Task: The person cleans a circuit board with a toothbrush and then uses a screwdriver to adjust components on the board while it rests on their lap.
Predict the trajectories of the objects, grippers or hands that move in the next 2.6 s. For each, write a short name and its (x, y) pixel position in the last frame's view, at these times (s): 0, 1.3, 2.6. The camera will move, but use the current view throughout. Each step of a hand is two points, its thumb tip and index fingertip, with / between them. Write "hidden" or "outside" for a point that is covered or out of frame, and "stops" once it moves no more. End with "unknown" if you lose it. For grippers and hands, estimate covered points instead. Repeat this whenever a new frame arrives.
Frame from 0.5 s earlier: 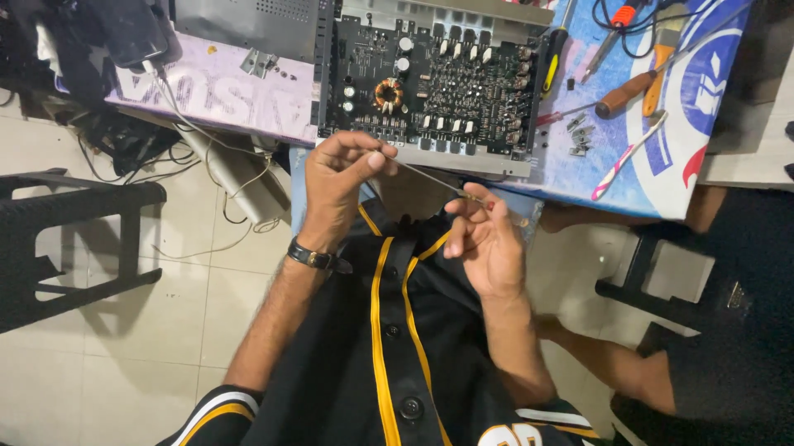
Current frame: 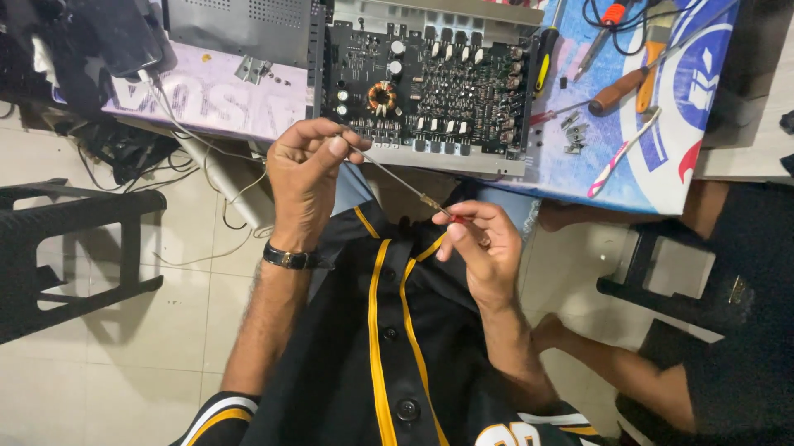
thin screwdriver with clear handle: (409, 188) (480, 168) (479, 153)
left hand: (344, 139)/(337, 127) (395, 169)/(395, 149) (390, 141)/(389, 142)
right hand: (454, 225)/(455, 204) (521, 185)/(515, 178) (500, 154)/(497, 148)

